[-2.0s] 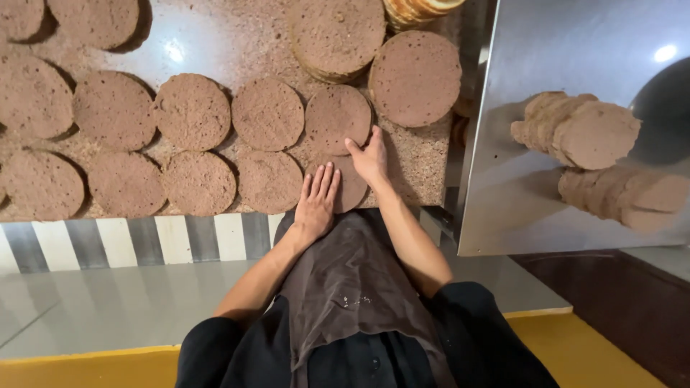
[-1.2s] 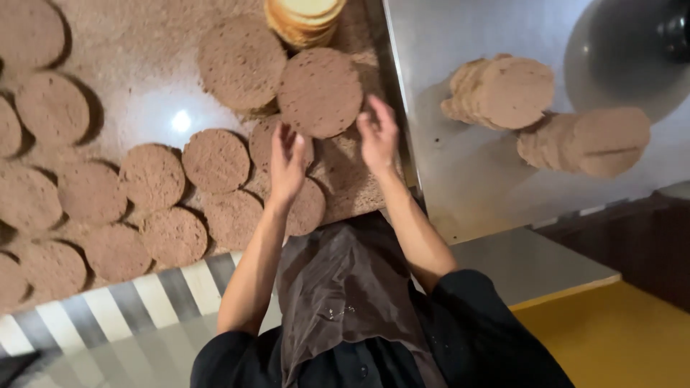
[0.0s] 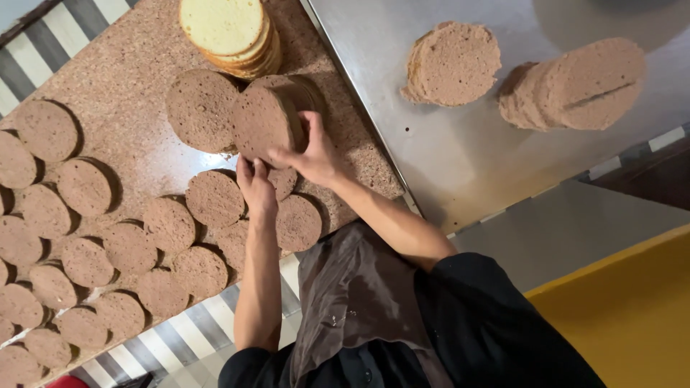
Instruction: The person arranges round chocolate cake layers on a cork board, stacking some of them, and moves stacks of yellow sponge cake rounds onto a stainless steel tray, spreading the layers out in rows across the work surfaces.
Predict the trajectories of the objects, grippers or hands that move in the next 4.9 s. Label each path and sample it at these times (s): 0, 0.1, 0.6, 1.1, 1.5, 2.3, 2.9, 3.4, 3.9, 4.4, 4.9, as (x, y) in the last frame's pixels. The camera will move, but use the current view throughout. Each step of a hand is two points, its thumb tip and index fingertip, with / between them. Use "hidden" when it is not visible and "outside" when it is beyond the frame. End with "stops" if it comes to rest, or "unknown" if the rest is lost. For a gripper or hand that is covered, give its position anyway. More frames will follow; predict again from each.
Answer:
small chocolate cake round stack: (265, 126) (276, 141) (372, 188) (359, 182) stops
wide chocolate cake round stack: (293, 95) (293, 95) (293, 95) (295, 117) (296, 125) (60, 193) (49, 133) (74, 119) (65, 106) stops
dark chocolate cake round stack: hidden hidden hidden hidden hidden hidden hidden hidden (41, 123) (128, 66) (104, 56)
left hand: (256, 160)/(250, 146) (264, 171)/(253, 160) (278, 178)/(284, 167) (288, 124)/(278, 122) (293, 122)/(287, 119) (66, 192)/(64, 190) (66, 167)/(45, 173) (60, 166)/(40, 175) (36, 153)/(37, 143) (66, 173)/(58, 176) (63, 149)/(55, 151)
right hand: (276, 144)/(295, 115) (288, 162)/(314, 128) (392, 184)/(399, 161) (343, 89)/(347, 83) (336, 85)/(339, 83) (89, 144)/(96, 138) (50, 106)/(69, 85) (79, 98)/(82, 81) (31, 106)/(49, 98) (111, 65)/(121, 24) (61, 113)/(57, 88)

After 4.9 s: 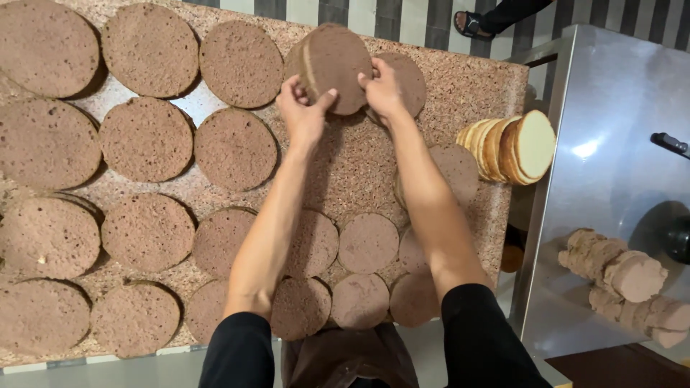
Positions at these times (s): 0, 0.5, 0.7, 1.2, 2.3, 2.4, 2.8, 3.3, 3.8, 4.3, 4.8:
dark chocolate cake round stack: (335, 69) (376, 85) (427, 73) (440, 92) (443, 60) stops
wide chocolate cake round stack: (444, 178) (444, 178) (444, 178) (444, 178) (444, 178) (444, 178) (444, 178) (444, 178) (444, 178) (416, 138) (400, 131)
yellow sponge round stack: (514, 148) (514, 148) (514, 148) (514, 148) (485, 121) (476, 120) (518, 127) (554, 140) (564, 160) stops
left hand: (333, 95)/(300, 79) (381, 112)/(356, 77) (353, 115)/(332, 88) (344, 117)/(299, 106) (526, 127)/(475, 112) (526, 138)/(481, 122) (542, 142)/(518, 126) (606, 158)/(578, 132) (602, 164)/(586, 132) (419, 148)/(393, 138) (422, 147)/(413, 131)
right hand: (358, 74)/(365, 57) (397, 78)/(382, 67) (456, 67)/(445, 64) (436, 99)/(447, 99) (513, 132)/(485, 125) (507, 128)/(477, 122) (554, 149)/(530, 137) (588, 176)/(571, 161) (563, 202)/(546, 196) (483, 162)/(483, 147) (467, 160)/(468, 139)

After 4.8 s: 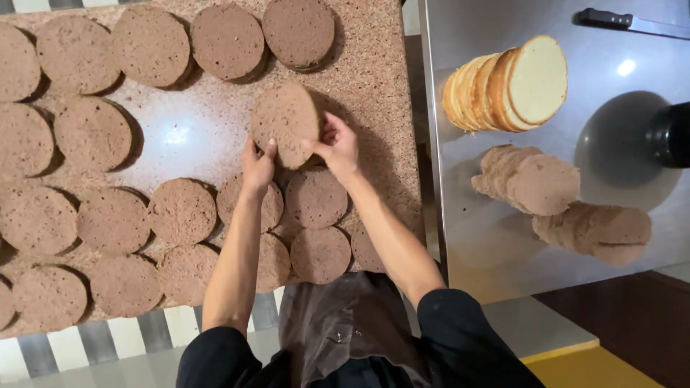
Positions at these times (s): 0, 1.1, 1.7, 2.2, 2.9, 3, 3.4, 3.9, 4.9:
wide chocolate cake round stack: (287, 124) (353, 0) (353, 27) (353, 48) stops
wide chocolate cake round stack: hidden (277, 101) (267, 126) (438, 221) (491, 275) (489, 280) (471, 256) (419, 215) (443, 187)
tall ragged chocolate cake stack: (532, 181) (532, 181) (532, 181) (532, 181) (532, 181) (532, 181) (532, 181) (532, 181) (556, 134)
left hand: (274, 140)/(265, 126) (239, 143)/(230, 135) (255, 127)/(242, 122) (355, 219)/(359, 209) (473, 297)/(453, 263) (470, 299)/(452, 267) (454, 267)/(433, 252) (409, 230)/(401, 218) (435, 195)/(409, 174)
right hand: (302, 142)/(316, 115) (376, 16)/(391, 20) (280, 133)/(318, 101) (462, 241)/(455, 222) (509, 293)/(527, 275) (510, 295)/(535, 278) (510, 269)/(502, 249) (477, 218)/(476, 196) (501, 157)/(498, 130)

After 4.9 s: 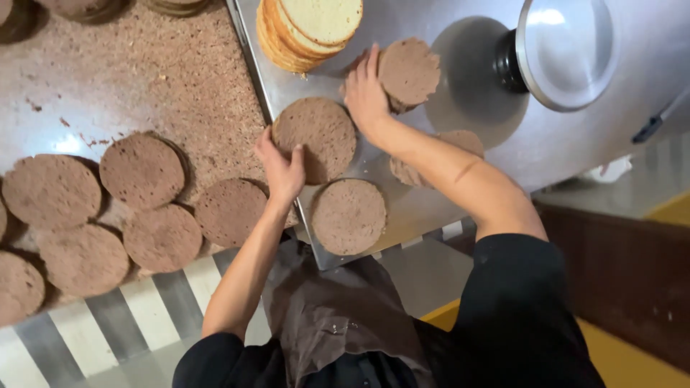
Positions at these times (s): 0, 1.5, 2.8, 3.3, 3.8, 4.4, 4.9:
wide chocolate cake round stack: (314, 140) (343, 150) stops
tall ragged chocolate cake stack: (403, 74) (416, 83) stops
yellow sponge round stack: (310, 24) outside outside stops
yellow sponge round stack: hidden (269, 50) (362, 1) outside outside stops
yellow sponge round stack: hidden hidden (314, 16) (314, 16) (329, 7) outside outside
yellow sponge round stack: hidden hidden hidden hidden (287, 35) (310, 32) (308, 38)
left hand: (298, 147)/(267, 127) (308, 33)/outside (352, 44)/(305, 25) (320, 76)/(276, 70) (338, 47)/(285, 34) (306, 60)/(270, 51) (308, 55)/(273, 63)
right hand: (355, 101)/(349, 74) outside outside outside (339, 14)/(325, 5) outside outside

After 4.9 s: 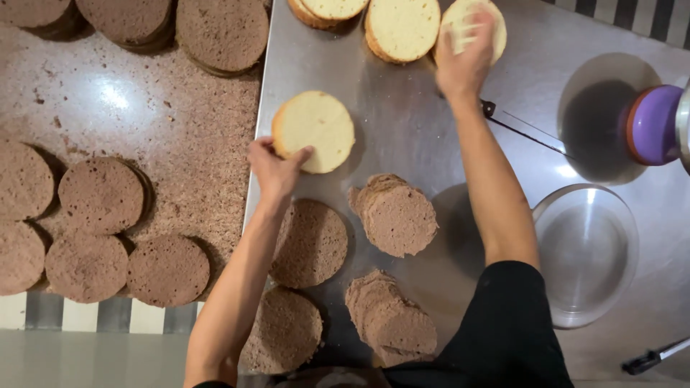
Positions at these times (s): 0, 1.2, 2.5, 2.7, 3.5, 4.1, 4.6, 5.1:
yellow sponge round stack: (327, 6) (327, 6) (327, 6) (327, 6) (327, 6) (327, 6) outside outside
yellow sponge round stack: (402, 26) (402, 26) (402, 26) (402, 26) (402, 26) (403, 18) (386, 72) (374, 90)
yellow sponge round stack: (472, 31) (460, 38) (460, 38) (460, 38) (451, 121) (461, 101) stops
yellow sponge round stack: (314, 131) (537, 53) (514, 100) (502, 125) (515, 116) stops
left hand: (307, 146)/(272, 138) (316, 176)/(279, 124) (323, 179)/(286, 121) (323, 180)/(286, 121) (325, 186)/(293, 122) (327, 190)/(296, 126) outside outside
right hand: (444, 30)/(476, 6) (498, 68)/(515, 77) (533, 100)/(537, 91) (531, 98)/(551, 93) (472, 113)/(472, 107) (409, 26)/(419, 30) (395, 91)/(423, 52) (357, 113)/(402, 61)

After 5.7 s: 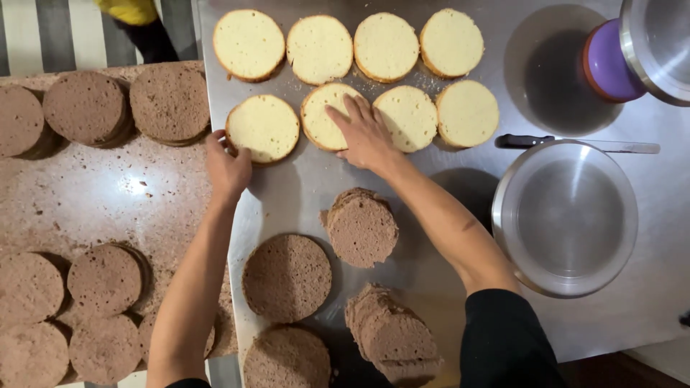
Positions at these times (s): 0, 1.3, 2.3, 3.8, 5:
yellow sponge round stack: (263, 128) (269, 100) (288, 116) stops
left hand: (241, 148)/(219, 132) (294, 129)/(244, 101) (306, 175)/(282, 142) outside/(293, 354) (257, 371)/(227, 367)
right hand: (339, 158)/(327, 104) (328, 106)/(362, 50) (453, 99)/(508, 62) outside outside/(336, 379)

